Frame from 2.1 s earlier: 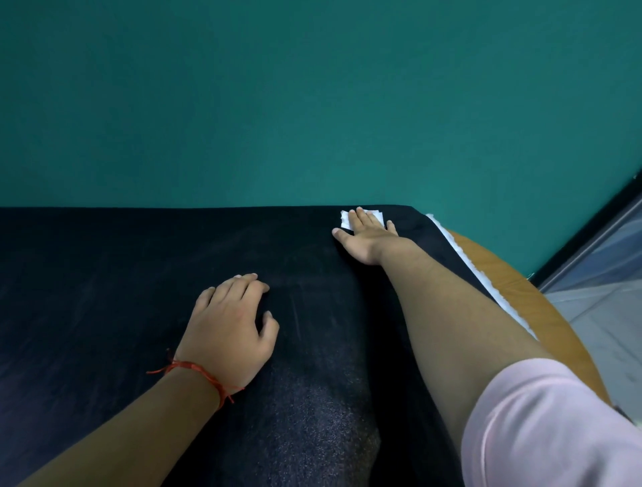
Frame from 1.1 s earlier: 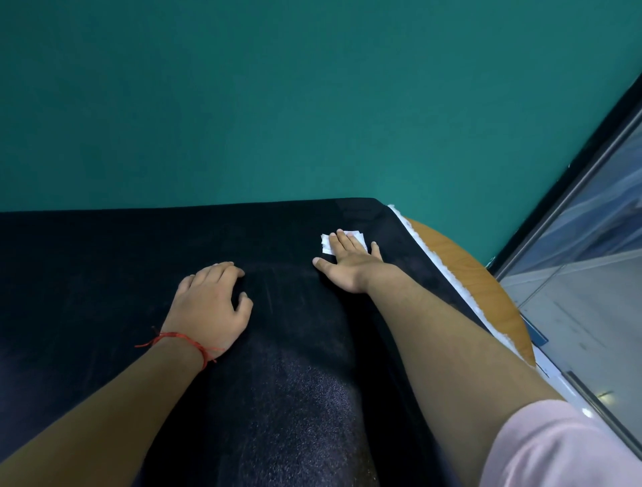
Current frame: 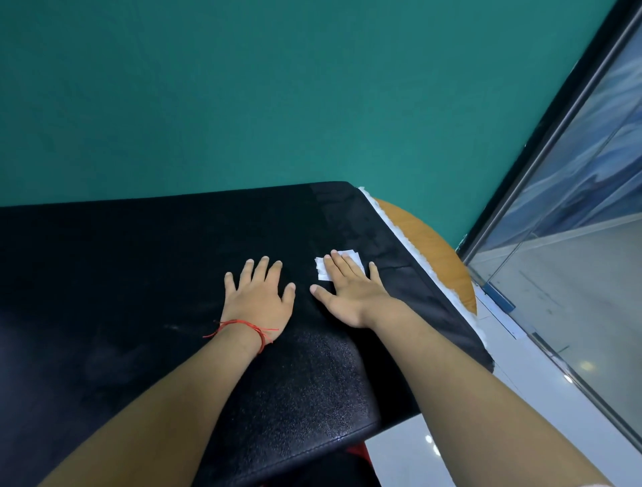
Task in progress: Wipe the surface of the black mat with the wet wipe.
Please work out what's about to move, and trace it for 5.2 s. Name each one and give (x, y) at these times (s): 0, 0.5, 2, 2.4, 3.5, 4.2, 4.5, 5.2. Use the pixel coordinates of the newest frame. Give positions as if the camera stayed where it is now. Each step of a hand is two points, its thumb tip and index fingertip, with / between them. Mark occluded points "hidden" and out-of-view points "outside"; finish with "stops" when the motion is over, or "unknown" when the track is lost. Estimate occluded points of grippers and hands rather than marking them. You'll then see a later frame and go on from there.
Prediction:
white wet wipe: (340, 265) (357, 295) (377, 403) (352, 338) (312, 231) (280, 208) (273, 227) (316, 192)
right hand: (314, 284)/(328, 253) (330, 320)/(344, 281) (340, 472)/(364, 386) (323, 378)/(341, 321) (286, 242)/(306, 224) (261, 219)/(273, 201) (264, 244)/(266, 222) (295, 200)/(309, 186)

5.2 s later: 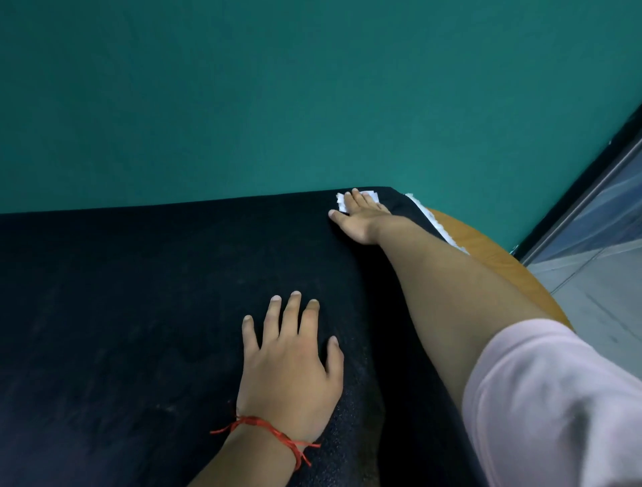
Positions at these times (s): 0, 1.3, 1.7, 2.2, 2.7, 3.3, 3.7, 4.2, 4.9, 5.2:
white wet wipe: (357, 201) (388, 187) (384, 192) (361, 212) (395, 199) (370, 233) (404, 223) (416, 222) (414, 253) (429, 234)
right hand: (332, 211)/(348, 192) (371, 198)/(385, 183) (350, 202)/(373, 186) (338, 235)/(349, 209) (369, 215)/(385, 197) (348, 265)/(358, 230) (382, 250)/(394, 221) (384, 241)/(404, 219) (399, 290)/(401, 251) (402, 258)/(415, 231)

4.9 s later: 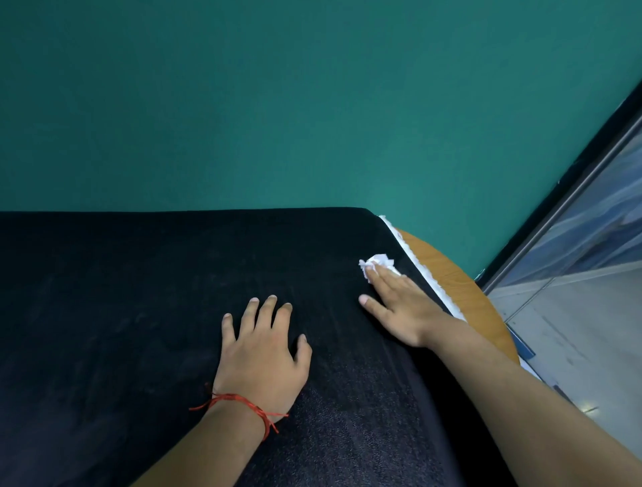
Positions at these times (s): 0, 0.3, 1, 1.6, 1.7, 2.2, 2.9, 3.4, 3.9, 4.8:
white wet wipe: (378, 266) (394, 252) (378, 318) (408, 260) (408, 259) (422, 301) (426, 329) (429, 305) (400, 426) (438, 358)
right hand: (363, 298)/(369, 265) (369, 271)/(383, 249) (363, 368)/(363, 317) (381, 279)/(397, 255) (381, 276)/(397, 253) (394, 333)/(407, 295) (407, 374)/(411, 324) (404, 334)/(411, 299) outside/(381, 430) (410, 410)/(415, 349)

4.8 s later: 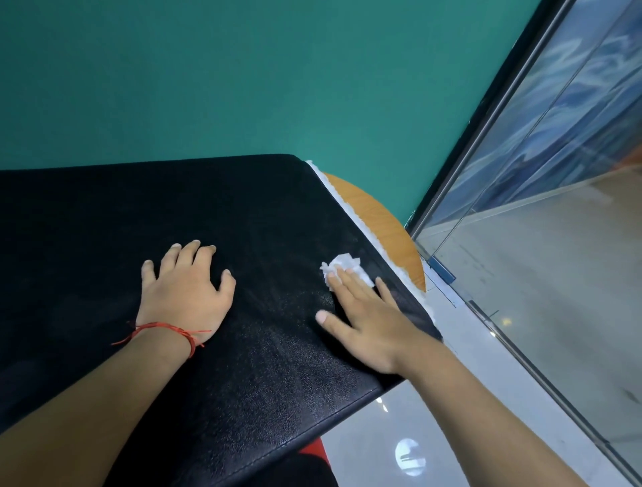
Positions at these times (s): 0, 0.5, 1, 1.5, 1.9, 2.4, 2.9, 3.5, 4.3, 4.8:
white wet wipe: (346, 270) (342, 325) (376, 253) (372, 292) (352, 364) (396, 281) (394, 321) (352, 373) (365, 368) (410, 314)
right hand: (321, 313)/(330, 268) (329, 385)/(325, 329) (350, 277)/(364, 247) (345, 339)/(357, 287) (325, 451)/(333, 363) (364, 306)/(378, 271) (359, 372)/(377, 313) (371, 364)/(357, 346) (331, 446)/(343, 363) (379, 345)/(385, 300)

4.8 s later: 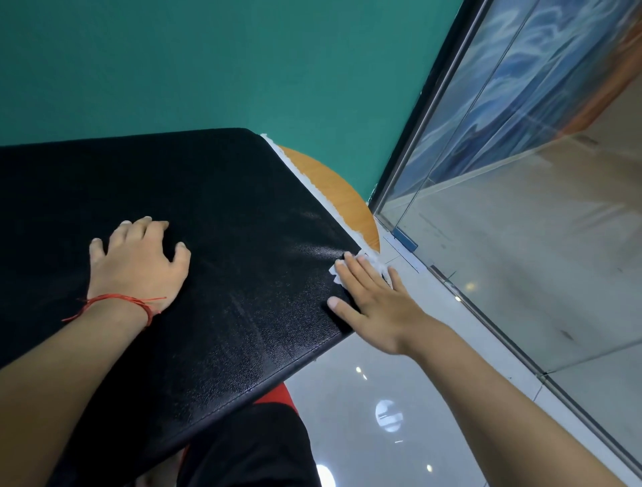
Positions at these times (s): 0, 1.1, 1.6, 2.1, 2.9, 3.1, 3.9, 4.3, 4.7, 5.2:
white wet wipe: (361, 269) (292, 337) (307, 299) (291, 268) (209, 239) (178, 213) (169, 235) (152, 322) outside hidden
left hand: (179, 242)/(160, 225) (177, 242)/(159, 227) (178, 244)/(160, 227) (172, 243)/(160, 226) (151, 247)/(153, 219) (134, 246)/(127, 211) (123, 246)/(120, 209) (106, 311)/(153, 277) outside/(18, 439) outside
right hand: (333, 298)/(339, 260) (248, 430)/(270, 339) (290, 340)/(291, 291) (249, 308)/(276, 260) (183, 276)/(199, 236) (164, 239)/(167, 210) (144, 270)/(161, 232) (125, 378)/(144, 308) outside outside

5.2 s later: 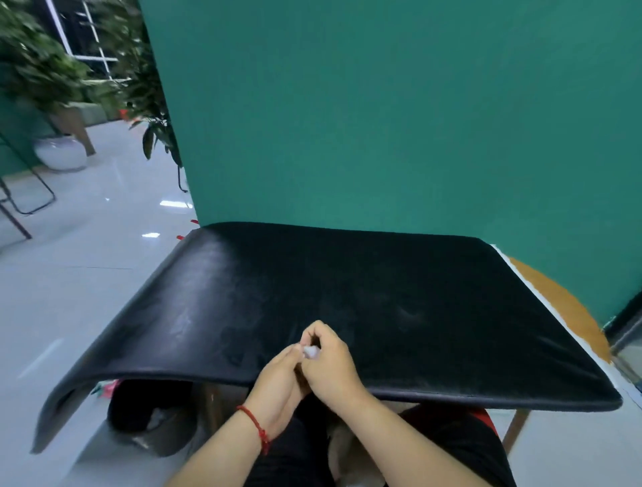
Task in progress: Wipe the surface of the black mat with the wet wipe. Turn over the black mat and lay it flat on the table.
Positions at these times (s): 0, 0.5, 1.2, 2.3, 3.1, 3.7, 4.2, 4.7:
white wet wipe: (311, 351) (162, 361) (103, 407) (128, 409) (128, 409) hidden hidden hidden
black leather mat: (321, 299) (321, 299) (321, 299) (252, 276) (215, 184) (280, 92) (309, 77) (339, 134)
left hand: (305, 356)/(322, 352) (185, 352)/(197, 347) (114, 403)/(124, 407) (76, 315)/(85, 318) (127, 183)/(96, 184) (193, 76)/outside outside outside
right hand: (307, 359)/(306, 352) (182, 368)/(170, 351) (129, 425)/(123, 423) (176, 303)/(160, 328) (312, 145)/(291, 166) outside/(411, 3) outside outside/(480, 6)

